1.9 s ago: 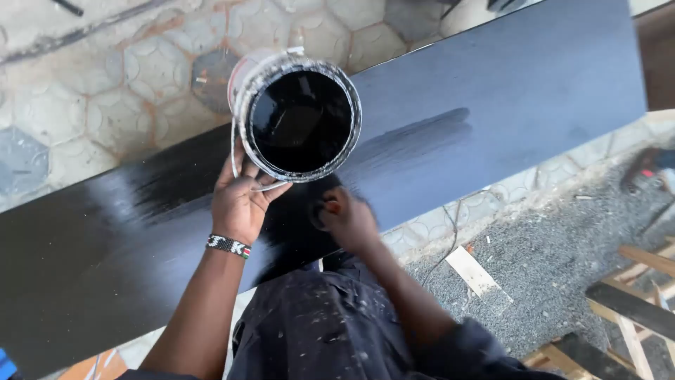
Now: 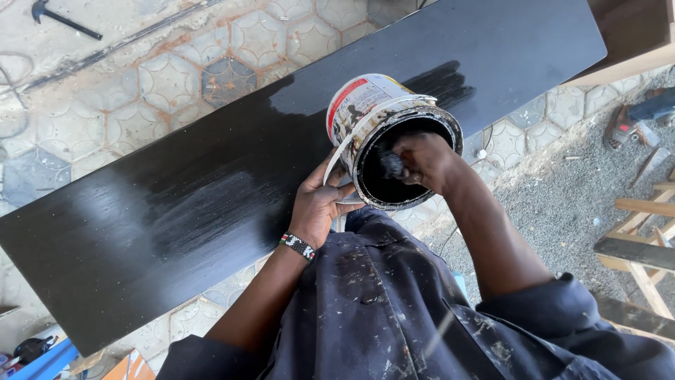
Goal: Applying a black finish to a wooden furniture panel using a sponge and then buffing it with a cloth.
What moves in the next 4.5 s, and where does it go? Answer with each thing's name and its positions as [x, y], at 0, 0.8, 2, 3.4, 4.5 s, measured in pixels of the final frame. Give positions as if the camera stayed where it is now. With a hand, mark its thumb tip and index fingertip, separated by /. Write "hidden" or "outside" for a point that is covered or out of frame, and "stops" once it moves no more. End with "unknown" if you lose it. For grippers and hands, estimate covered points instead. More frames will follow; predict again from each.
white bucket of black paint: [392, 140] [384, 144] [291, 53] [294, 35] [265, 36]
black-stained sponge: [392, 164] [397, 174] [378, 103] [417, 91] [442, 57]
left hand: [343, 196]/[340, 150] [341, 200]/[334, 151] [286, 118]/[263, 89] [284, 93]/[263, 57] [260, 92]/[244, 62]
right hand: [396, 150]/[401, 153] [403, 161]/[382, 156] [384, 102]/[383, 100] [418, 96]/[416, 94] [443, 63]/[440, 57]

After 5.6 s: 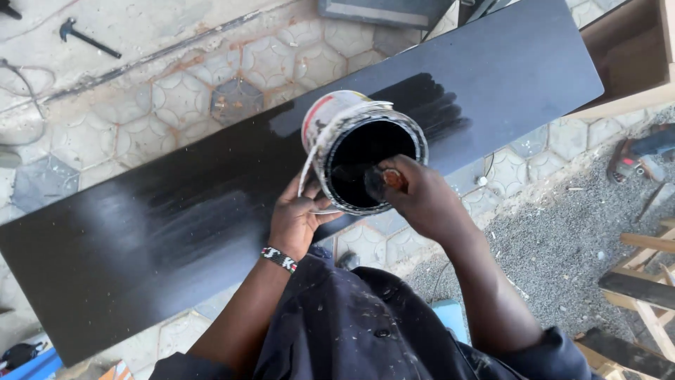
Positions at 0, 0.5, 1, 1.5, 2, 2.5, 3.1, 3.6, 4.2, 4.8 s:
white bucket of black paint: [364, 151] [421, 206] [422, 220] [413, 230] [392, 206] [307, 135] [227, 67] [250, 58] stops
black-stained sponge: [378, 182] [399, 211] [416, 236] [407, 262] [401, 235] [384, 156] [321, 120] [311, 135] [344, 120] [351, 107]
left hand: [318, 208]/[314, 167] [363, 262]/[360, 209] [369, 275]/[365, 221] [369, 280]/[364, 230] [348, 259]/[344, 210] [271, 192]/[261, 157] [206, 121]/[187, 85] [220, 95]/[206, 66] [223, 91]/[210, 61] [226, 85]/[211, 59]
right hand: [385, 193]/[379, 170] [403, 201]/[405, 191] [426, 224]/[423, 215] [418, 252]/[410, 239] [403, 221]/[398, 219] [390, 144]/[376, 138] [332, 117]/[331, 116] [317, 135]/[317, 136] [350, 120]/[350, 121] [353, 109]/[350, 110]

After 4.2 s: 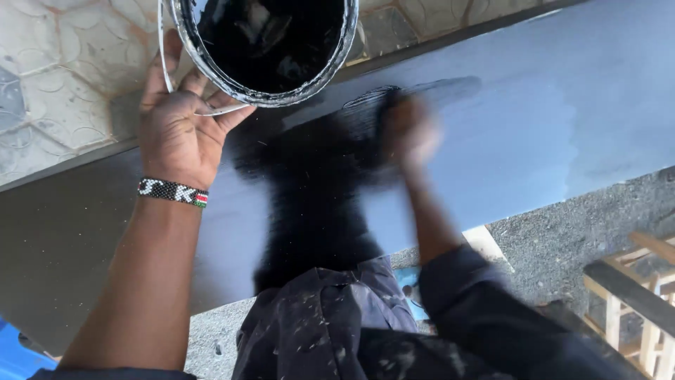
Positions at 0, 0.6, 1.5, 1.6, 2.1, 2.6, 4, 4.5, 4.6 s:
white bucket of black paint: [262, 42] [262, 28] [284, 18] [289, 17] [327, 5] [361, 85] [563, 366] outside outside
black-stained sponge: [392, 110] [407, 95] [482, 50] [490, 45] [533, 20] [456, 165] outside outside [578, 377]
left hand: [210, 113]/[184, 33] [216, 93]/[186, 27] [239, 96]/[206, 24] [245, 101]/[212, 26] [292, 121]/[268, 59] [313, 187]/[291, 129] [482, 375]/[498, 332] outside/[533, 368] outside/[533, 370]
right hand: [401, 113]/[400, 112] [410, 99]/[406, 99] [262, 135]/[262, 133] [280, 129]/[280, 120] [523, 34]/[517, 30] [458, 173]/[456, 157] outside outside/[591, 369] outside/[581, 358]

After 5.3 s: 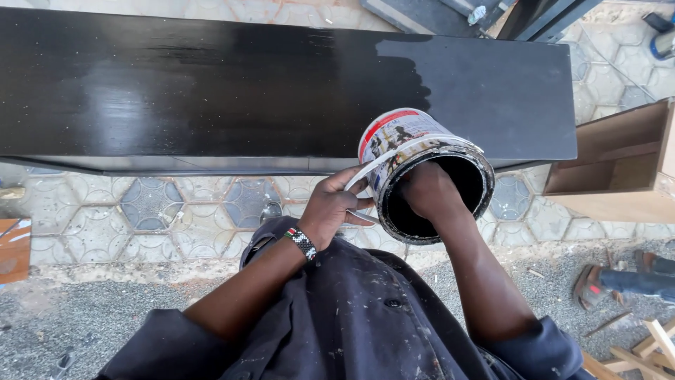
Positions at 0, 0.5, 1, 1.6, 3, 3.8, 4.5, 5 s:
white bucket of black paint: [426, 174] [424, 179] [428, 187] [426, 192] [429, 203] [421, 201] [428, 203] [424, 198]
black-stained sponge: [402, 195] [403, 201] [408, 187] [408, 204] [402, 209] [412, 225] [408, 214] [403, 230]
left hand: [354, 208]/[372, 166] [354, 212]/[370, 169] [357, 218]/[375, 174] [359, 220]/[375, 177] [363, 225]/[381, 182] [362, 220]/[377, 181] [363, 223]/[384, 183] [367, 218]/[383, 181]
right hand: [409, 182]/[414, 178] [403, 193]/[402, 188] [412, 189]/[411, 182] [421, 188]/[415, 194] [414, 203]/[409, 201] [421, 216]/[413, 206] [422, 205]/[423, 207] [418, 224]/[413, 211]

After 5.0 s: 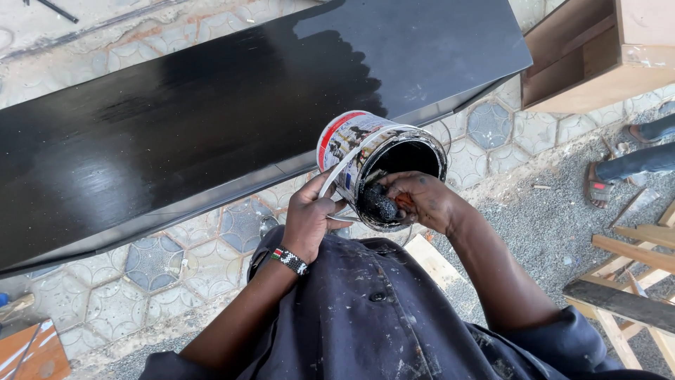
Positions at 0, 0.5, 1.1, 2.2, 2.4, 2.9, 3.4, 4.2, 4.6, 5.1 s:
white bucket of black paint: [382, 169] [376, 168] [359, 129] [445, 127] [438, 135] [421, 130] [361, 53] [345, 44] [354, 30] [361, 16]
black-stained sponge: [380, 205] [375, 198] [387, 163] [468, 75] [466, 84] [509, 67] [429, 106] [360, 135] [461, 95] [473, 94]
left hand: [334, 210]/[339, 167] [333, 202]/[338, 160] [310, 159]/[318, 124] [398, 110]/[404, 99] [397, 128]/[390, 131] [382, 130]/[376, 133] [340, 87]/[325, 60] [331, 78]/[330, 67] [345, 61]/[346, 50] [356, 44]/[358, 36]
right hand: [392, 194]/[384, 183] [383, 185]/[379, 183] [402, 158]/[388, 146] [475, 70]/[459, 58] [476, 79]/[459, 67] [521, 70]/[514, 60] [434, 109]/[434, 107] [368, 138]/[366, 137] [461, 100]/[459, 95] [473, 100]/[471, 99]

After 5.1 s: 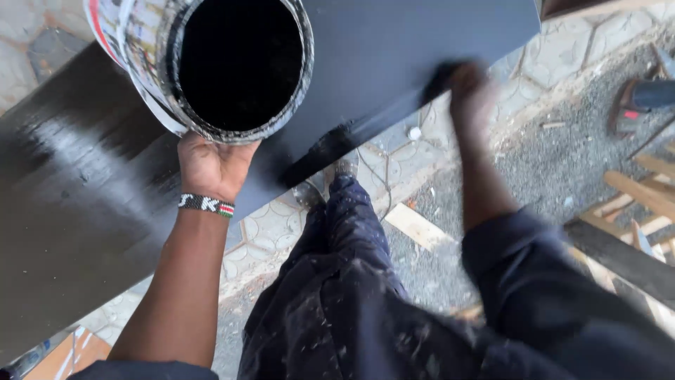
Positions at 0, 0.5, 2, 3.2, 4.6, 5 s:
white bucket of black paint: [209, 58] [213, 40] [212, 50] [329, 46] [369, 47] [339, 71]
black-stained sponge: [445, 77] [330, 157] [447, 59] [442, 97] [483, 83] [397, 129]
left hand: [215, 116]/[216, 93] [205, 93]/[214, 77] [185, 114]/[198, 92] [290, 106]/[302, 84] [320, 86]/[337, 82] [289, 112]/[309, 106]
right hand: [445, 89]/[442, 85] [333, 167]/[335, 164] [449, 62]/[449, 57] [446, 102]/[433, 104] [488, 93]/[487, 89] [401, 139]/[402, 131]

